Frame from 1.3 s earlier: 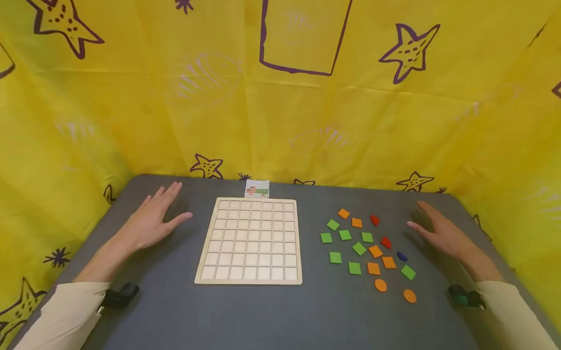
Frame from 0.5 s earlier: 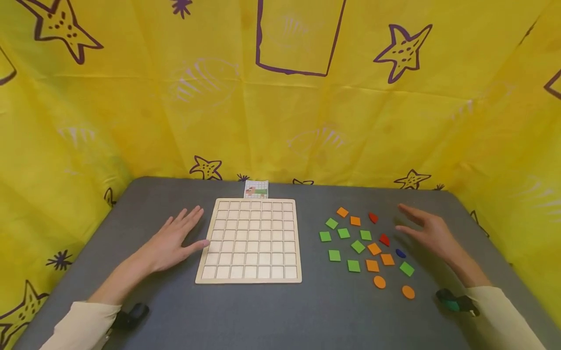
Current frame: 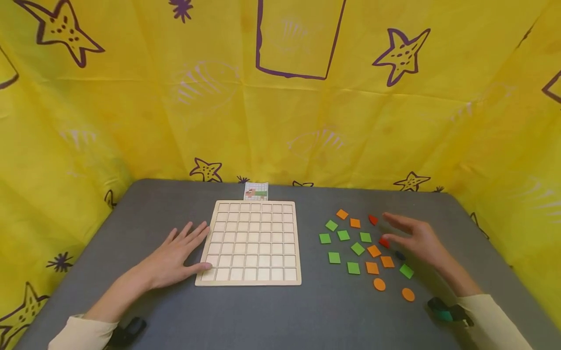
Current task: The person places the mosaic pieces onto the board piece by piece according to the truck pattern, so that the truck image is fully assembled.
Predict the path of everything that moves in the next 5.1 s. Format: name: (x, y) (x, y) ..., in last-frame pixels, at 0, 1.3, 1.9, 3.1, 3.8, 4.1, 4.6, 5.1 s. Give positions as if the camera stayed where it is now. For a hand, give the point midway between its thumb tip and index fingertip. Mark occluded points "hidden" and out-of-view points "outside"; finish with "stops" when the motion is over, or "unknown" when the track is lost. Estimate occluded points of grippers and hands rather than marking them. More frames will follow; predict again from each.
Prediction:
green square tile: (334, 258) (334, 258) (334, 258) (334, 258) (334, 257) (333, 255) (323, 247) (309, 239)
left hand: (207, 248) (208, 261) (208, 260) unknown
right hand: (382, 228) (361, 239) (349, 244) (330, 259) (330, 260) (329, 258) (320, 250) (305, 242)

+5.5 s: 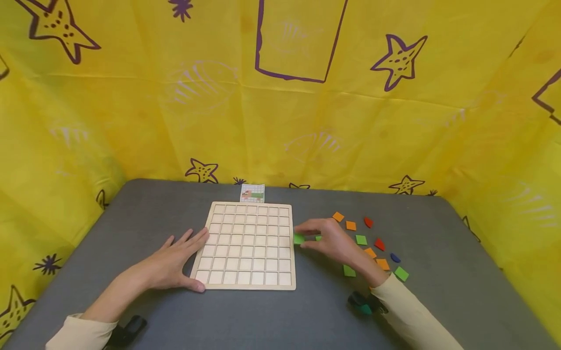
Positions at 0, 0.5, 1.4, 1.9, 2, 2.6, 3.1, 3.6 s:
green square tile: (298, 238) (287, 239) stops
right hand: (295, 241) (281, 241) (279, 243) (279, 242) (279, 242) (297, 227) (317, 229) (331, 243)

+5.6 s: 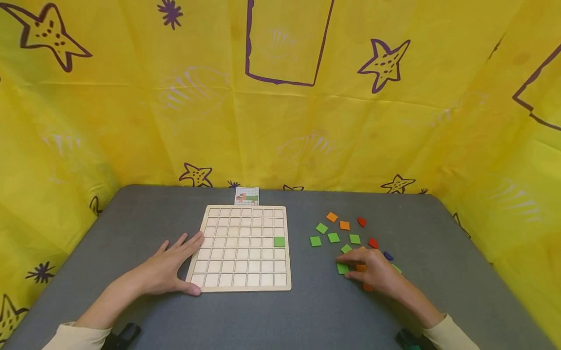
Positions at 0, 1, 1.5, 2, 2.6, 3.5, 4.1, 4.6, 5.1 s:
green square tile: (343, 268) (334, 260) (324, 257) (313, 255) (300, 257) (281, 254) stops
right hand: (338, 272) (330, 262) (320, 261) (308, 258) (295, 260) (274, 258) (273, 258) (272, 259) (279, 256)

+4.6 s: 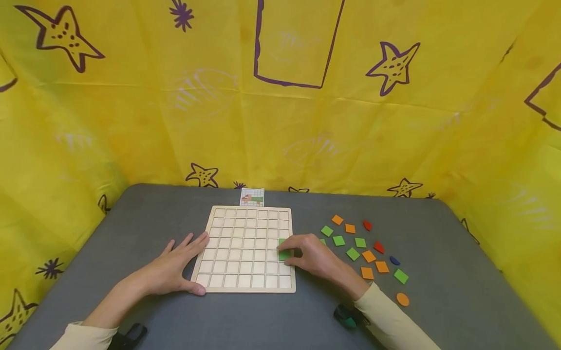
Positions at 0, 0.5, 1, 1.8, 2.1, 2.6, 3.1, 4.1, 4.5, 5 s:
green square tile: (321, 243) (321, 243) (321, 243) (321, 243) (321, 244) (320, 244) (319, 243) (300, 240) (289, 241) (277, 244)
right hand: (277, 260) (284, 258) (307, 248) (318, 245) (317, 247) (317, 247) (315, 246) (297, 243) (284, 245) (272, 246)

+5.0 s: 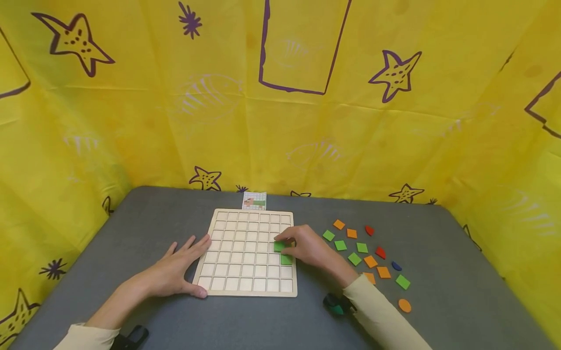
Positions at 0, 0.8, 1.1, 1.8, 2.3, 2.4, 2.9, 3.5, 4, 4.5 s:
right hand: (274, 249) (269, 251) (269, 251) (280, 248) (306, 246) (312, 246) (338, 252) (364, 260) (386, 271) (400, 279)

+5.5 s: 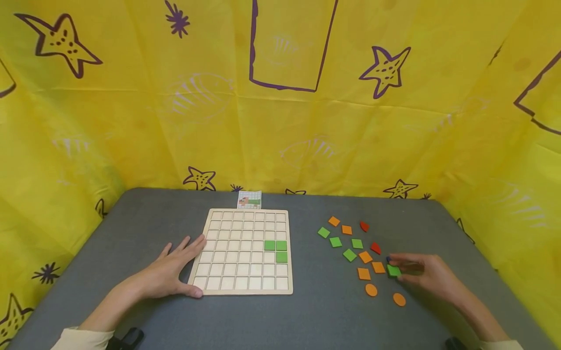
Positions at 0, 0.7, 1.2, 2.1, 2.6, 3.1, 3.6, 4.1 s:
green square tile: (394, 270) (372, 261) (352, 258) (333, 256) (318, 253) (303, 250) (285, 252) (274, 256)
right hand: (392, 271) (370, 262) (350, 260) (330, 259) (315, 256) (299, 252) (281, 254) (269, 259)

